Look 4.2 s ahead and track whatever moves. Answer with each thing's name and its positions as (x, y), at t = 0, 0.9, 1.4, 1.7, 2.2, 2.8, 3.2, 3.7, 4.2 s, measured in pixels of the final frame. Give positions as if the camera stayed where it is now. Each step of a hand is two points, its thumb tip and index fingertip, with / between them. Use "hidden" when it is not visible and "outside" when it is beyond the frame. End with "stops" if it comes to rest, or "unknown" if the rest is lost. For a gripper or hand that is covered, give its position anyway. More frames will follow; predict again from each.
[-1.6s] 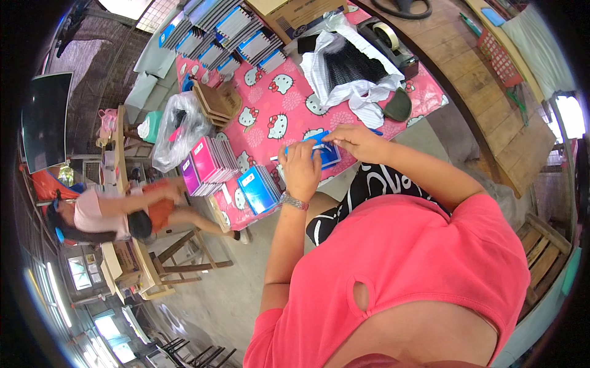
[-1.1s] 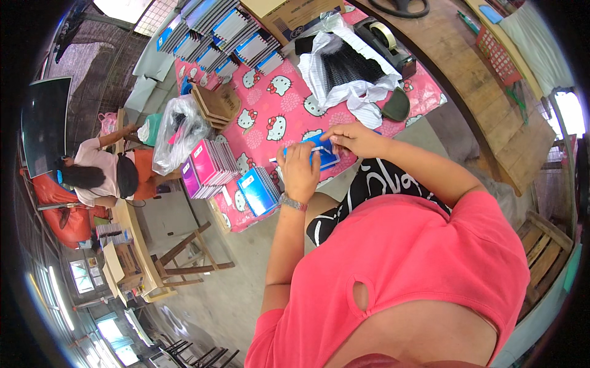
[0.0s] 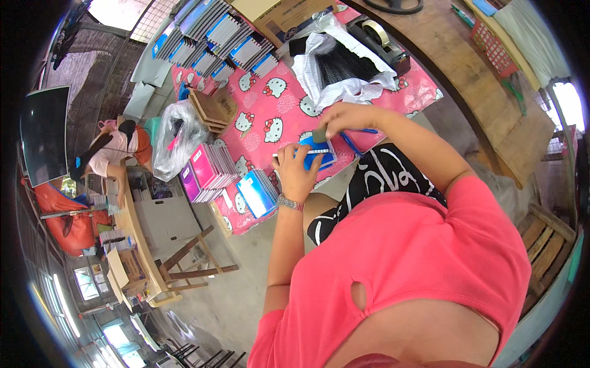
dark green rubber pad: (322, 132) (310, 133) (310, 126) (386, 111) (388, 106) stops
blue-handled pliers: (351, 140) (351, 140) (351, 140) (351, 140) (339, 130) (296, 168) (293, 167) (334, 130) (335, 127)
blue notebook: (310, 153) (306, 155) (306, 152) (303, 140) (301, 138) (298, 136) (294, 134) (244, 185) (252, 190)
black spiral coil: (317, 152) (309, 148) (304, 144) (299, 136) (296, 135) (293, 134) (288, 133) (246, 180) (264, 187)
left hand: (320, 157)/(309, 149) (303, 155)/(294, 147) (296, 153)/(290, 149) (290, 152)/(286, 147) (288, 153)/(285, 147) (288, 156)/(286, 149) (284, 157)/(280, 148) (232, 171)/(232, 167) (258, 193)/(243, 184)
right hand: (330, 136)/(319, 136) (313, 132)/(301, 134) (316, 136)/(309, 129) (380, 119)/(381, 103) (349, 148)/(348, 121) (316, 181)/(305, 155) (313, 178)/(303, 156) (351, 144)/(345, 121) (343, 130)/(339, 117)

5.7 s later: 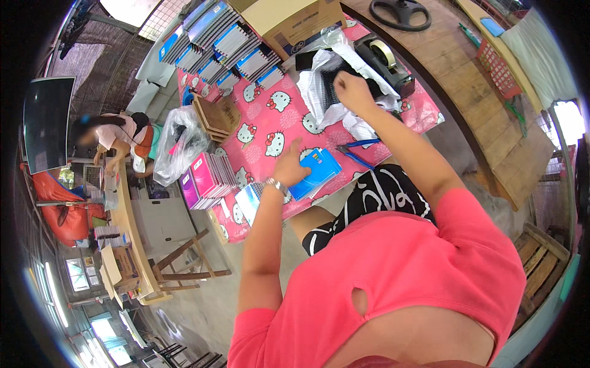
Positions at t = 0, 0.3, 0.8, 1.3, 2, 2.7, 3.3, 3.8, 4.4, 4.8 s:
dark green rubber pad: (394, 129) (394, 129) (394, 129) (394, 129) (394, 129) (394, 129) (394, 129) (391, 130) (330, 153) (327, 138)
blue notebook: (314, 172) (310, 170) (294, 175) (302, 170) (305, 174) (309, 173) (307, 173) (307, 172) (314, 174) (309, 172)
black spiral coil: hidden hidden (330, 81) (323, 158) (323, 164) (325, 166) (320, 162) (315, 169) (324, 168) (321, 163)
left hand: (309, 166)/(306, 146) (325, 183)/(325, 169) (310, 171)/(309, 162) (313, 168)/(310, 160) (317, 169)/(314, 158) (314, 171)/(311, 162) (312, 169)/(311, 159) (309, 173)/(302, 163) (321, 173)/(313, 163) (321, 170)/(311, 162)
right hand: (341, 85)/(342, 86) (332, 79)/(337, 73) (328, 72)/(326, 72) (328, 162)/(319, 157) (327, 170)/(319, 154) (337, 160)/(336, 159) (330, 165)/(322, 157) (388, 135)/(389, 121) (331, 154)/(329, 157) (326, 144)/(324, 138)

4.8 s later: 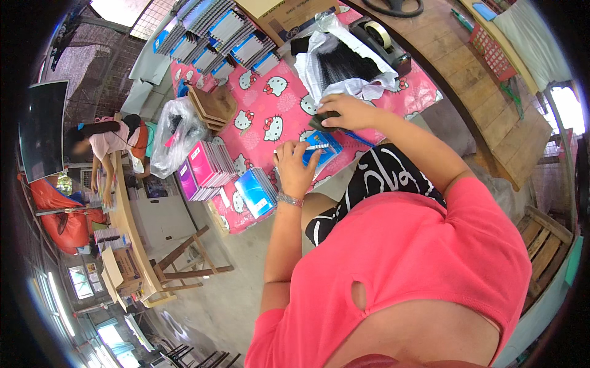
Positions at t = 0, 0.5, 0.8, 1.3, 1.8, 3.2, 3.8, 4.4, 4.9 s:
dark green rubber pad: (324, 121) (328, 112) (328, 112) (320, 118) (317, 123) (331, 112) (323, 134) (310, 136) (386, 110)
black spiral coil: (319, 147) (316, 148) (314, 154) (319, 152) (319, 150) (318, 151) (317, 152) (316, 151) (294, 142)
left hand: (319, 154)/(309, 147) (315, 154)/(306, 146) (315, 159)/(306, 151) (308, 159)/(294, 152) (312, 157)/(296, 150) (311, 158)/(297, 151) (314, 158)/(300, 151) (311, 157)/(299, 149) (289, 158)/(285, 155)
right hand: (323, 127)/(320, 122) (324, 154)/(323, 143) (320, 154)/(320, 148) (333, 131)/(319, 120) (331, 126)/(319, 121) (335, 127)/(330, 112) (328, 141)/(316, 141) (313, 144)/(306, 144) (385, 121)/(384, 103)

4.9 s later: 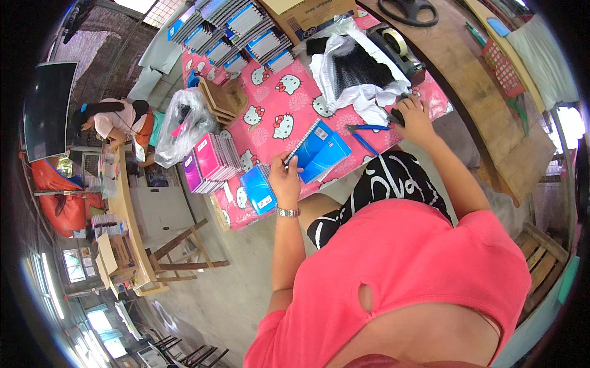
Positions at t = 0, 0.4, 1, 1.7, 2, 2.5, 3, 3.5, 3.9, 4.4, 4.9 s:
blue-handled pliers: (362, 133) (356, 138) (304, 171) (361, 134) stops
blue notebook: (309, 145) (307, 145) (308, 144) (255, 192) stops
blue notebook: (327, 158) (327, 158) (327, 158) (327, 158) (327, 158) (320, 152) (310, 148) (317, 145) (317, 149) (322, 151) (328, 151)
left hand: (296, 157)/(292, 153) (292, 158)/(286, 155) (293, 164)/(289, 155) (252, 210)/(246, 209) (256, 208)/(248, 207) (330, 170)/(327, 158) (312, 152)/(310, 143) (319, 151)/(312, 144) (319, 152)/(312, 147) (324, 153)/(320, 143) (326, 155)/(321, 146)
right hand: (393, 127)/(394, 109) (362, 147)/(360, 125) (318, 182)/(306, 157) (354, 97)/(356, 91) (356, 71)/(361, 67) (345, 70)/(349, 68) (347, 63)/(349, 57) (348, 136)/(328, 136) (337, 140)/(325, 137) (338, 147)/(329, 137) (335, 153)/(328, 140)

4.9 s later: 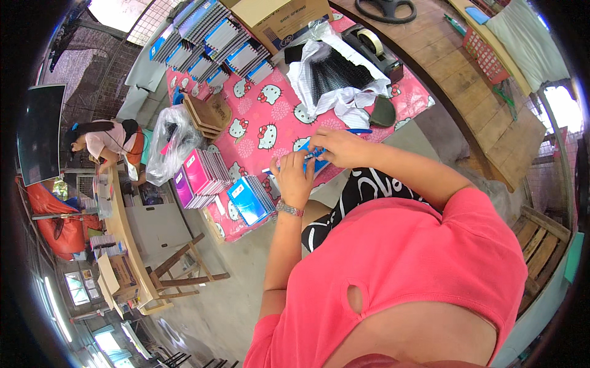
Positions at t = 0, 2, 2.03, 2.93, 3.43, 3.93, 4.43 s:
dark green rubber pad: (383, 112) (299, 150) (296, 149) (384, 111) stops
blue-handled pliers: (360, 132) (360, 132) (360, 132) (341, 142) (284, 178) (304, 184) (362, 127)
blue notebook: (300, 159) (297, 170) (296, 171) (298, 155) (295, 154) (293, 155) (240, 199)
black spiral coil: (313, 155) (303, 163) (301, 164) (291, 150) (289, 151) (289, 150) hidden
left hand: (312, 161)/(306, 152) (297, 169)/(286, 162) (297, 169)/(285, 162) (279, 168)/(275, 164) (282, 173)/(277, 166) (279, 175)/(274, 168) (240, 189)/(231, 176)
right hand: (320, 158)/(311, 146) (303, 154)/(292, 157) (301, 154)/(291, 156) (346, 153)/(341, 134) (304, 190)/(291, 168) (306, 181)/(299, 177) (326, 94)/(326, 87)

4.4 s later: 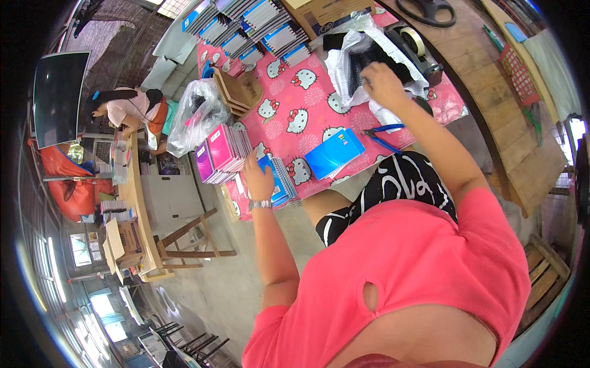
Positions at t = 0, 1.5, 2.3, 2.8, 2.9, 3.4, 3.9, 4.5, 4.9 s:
dark green rubber pad: (423, 106) (423, 106) (423, 106) (423, 106) (423, 106) (423, 106) (421, 120) (359, 133) (356, 138)
black spiral coil: hidden (352, 140) (354, 138) (353, 141) (353, 140) (355, 142) (351, 151) (346, 150) (345, 150)
left hand: (265, 166)/(258, 153) (332, 150)/(333, 142) (345, 147)/(340, 140) (345, 147)/(340, 140) (345, 146)/(341, 139) (349, 150)/(348, 139) (349, 153)/(346, 144) (345, 157)/(336, 145) (345, 155)/(335, 143)
right hand: (367, 85)/(368, 78) (359, 143)/(350, 136) (369, 136)/(354, 132) (365, 147)/(356, 142) (365, 145)/(357, 139) (361, 147)/(357, 136) (413, 125)/(409, 110) (359, 149)/(353, 138) (359, 145)/(350, 137)

